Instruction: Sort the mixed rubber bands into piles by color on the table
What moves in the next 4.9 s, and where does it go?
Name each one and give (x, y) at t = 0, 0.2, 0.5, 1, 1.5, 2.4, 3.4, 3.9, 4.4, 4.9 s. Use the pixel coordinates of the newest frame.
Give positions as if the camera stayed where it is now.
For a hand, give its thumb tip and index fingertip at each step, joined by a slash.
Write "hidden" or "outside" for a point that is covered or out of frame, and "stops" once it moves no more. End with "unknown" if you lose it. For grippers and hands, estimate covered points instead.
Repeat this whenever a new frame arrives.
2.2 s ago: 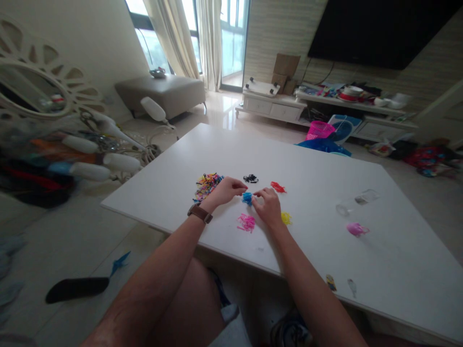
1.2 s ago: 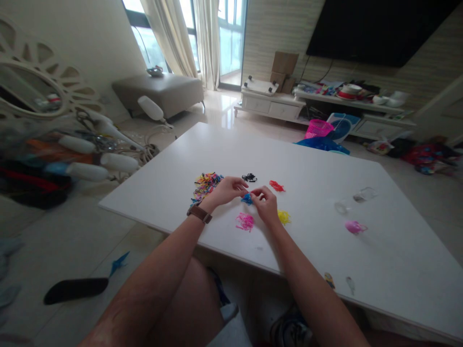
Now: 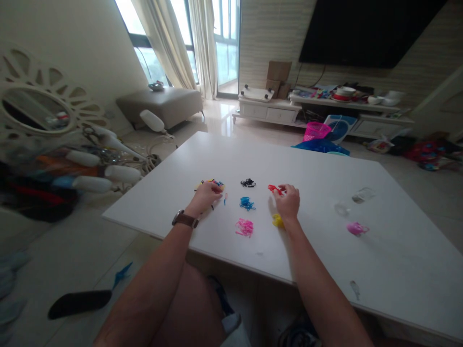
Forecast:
blue rubber band: (225, 201) (225, 201) (225, 199) (226, 197) (226, 195) (246, 199) stops
red rubber band: (226, 196) (226, 196) (226, 196) (227, 197) (228, 198) (251, 199) stops
right hand: (278, 190)/(279, 188) (279, 190)/(280, 188) (279, 191)/(280, 187) (280, 191)/(281, 186) (279, 191)/(279, 188) (255, 199)/(253, 198) (250, 202)/(249, 203) stops

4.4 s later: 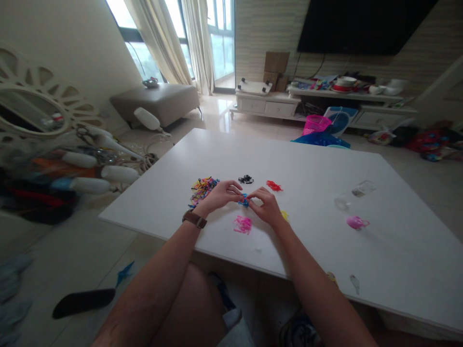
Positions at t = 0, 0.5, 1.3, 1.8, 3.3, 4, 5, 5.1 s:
red rubber band: (247, 198) (247, 197) (248, 197) (278, 187) hidden hidden hidden hidden
left hand: (246, 199)/(242, 192) (245, 199)/(242, 192) (245, 197)/(242, 192) (244, 195)/(240, 192) (242, 196)/(241, 199) (213, 199)/(215, 197) (216, 193)/(214, 197) (214, 194)/(214, 198)
right hand: (248, 200)/(246, 201) (249, 200)/(247, 199) (251, 198)/(249, 199) (272, 187)/(272, 187) (248, 200)/(245, 200) stops

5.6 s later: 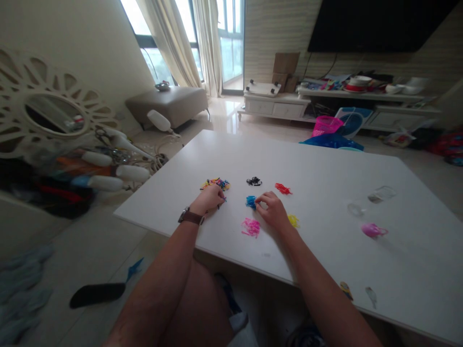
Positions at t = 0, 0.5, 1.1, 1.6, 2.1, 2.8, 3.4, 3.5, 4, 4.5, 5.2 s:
tangled rubber bands: hidden hidden hidden (226, 199) (236, 200) (244, 203) (248, 201) (248, 202) (253, 200) (253, 198) hidden
left hand: (222, 201)/(223, 202) (240, 201)/(239, 201) (246, 206)/(246, 204) (225, 199)/(227, 200) (238, 203)/(238, 200) (244, 204)/(243, 197) (247, 203)/(246, 197) (248, 203)/(247, 198) (250, 201)/(251, 194) (251, 197)/(252, 193) (212, 183)/(213, 181)
right hand: (258, 204)/(254, 205) (250, 205)/(249, 204) (258, 199)/(257, 200) (259, 203)/(258, 203) (257, 203)/(254, 203) (252, 209)/(250, 210) (252, 203)/(252, 204) (251, 203)/(252, 205) (254, 202)/(256, 206) (257, 201)/(254, 203) (288, 183)/(289, 184)

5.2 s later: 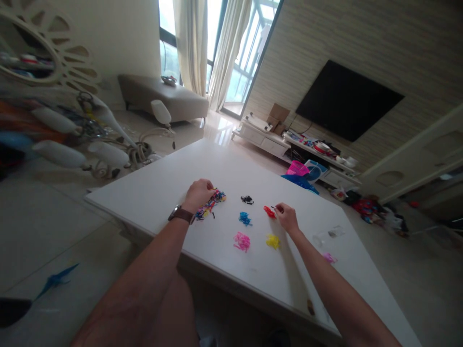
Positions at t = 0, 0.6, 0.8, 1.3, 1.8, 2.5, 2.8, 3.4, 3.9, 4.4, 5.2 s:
yellow rubber bands: hidden hidden hidden hidden hidden hidden hidden (219, 199) (268, 214) (302, 247) (291, 244)
left hand: (213, 192)/(213, 191) (210, 197)/(210, 196) (208, 195)/(209, 196) (213, 196)/(211, 196) (211, 190)/(212, 189) (213, 193)/(210, 192) (212, 201)/(211, 196) (226, 198)/(219, 195) (271, 213)/(265, 207) (309, 249)/(300, 243) (296, 244)/(288, 242)
right hand: (275, 208)/(275, 210) (252, 200)/(251, 202) (250, 201)/(250, 203) (293, 245)/(289, 240) (295, 251)/(291, 240) (293, 250)/(291, 240) (293, 251)/(290, 240) (292, 250)/(290, 240) (298, 246)/(294, 240) (303, 251)/(303, 251) (304, 244)/(302, 247)

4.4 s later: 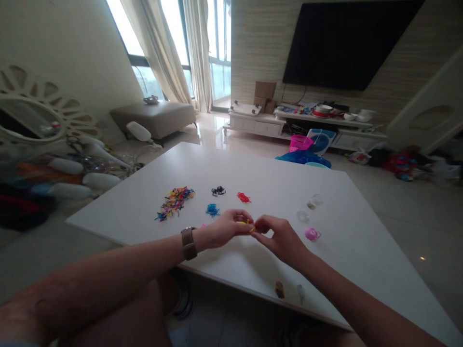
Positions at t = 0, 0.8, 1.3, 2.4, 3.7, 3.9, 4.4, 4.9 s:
yellow rubber bands: (252, 228) (245, 228) (246, 224) (245, 226) (234, 230) (234, 234) (246, 226) hidden
left hand: (256, 230)/(252, 225) (247, 227)/(245, 226) (244, 225)/(245, 223) (245, 223)/(240, 225) (231, 239)/(235, 234) (227, 243)/(231, 243) (244, 227)/(245, 223) (183, 187)/(182, 186)
right hand: (253, 233)/(254, 233) (260, 224)/(258, 229) (249, 226)/(248, 226) (251, 224)/(249, 227) (250, 228)/(249, 231) (252, 227)/(252, 230) (258, 227)/(258, 229) (264, 236)/(265, 241)

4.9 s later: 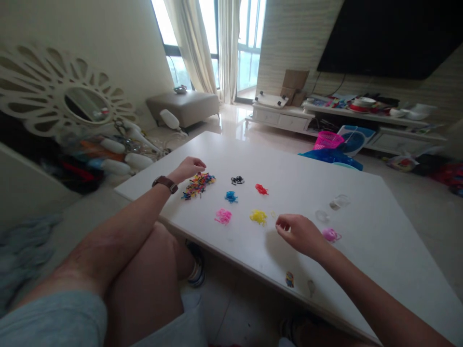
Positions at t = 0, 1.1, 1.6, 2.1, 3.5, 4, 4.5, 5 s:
left hand: (207, 171)/(206, 171) (199, 183)/(193, 182) (199, 188)/(200, 185) (195, 181)/(196, 180) (196, 186)/(197, 187) (198, 186)/(197, 187) (195, 185)/(200, 181) (199, 181)/(198, 179)
right hand: (279, 227)/(279, 232) (307, 244)/(307, 251) (300, 240)/(301, 248) (301, 243)/(301, 249) unknown

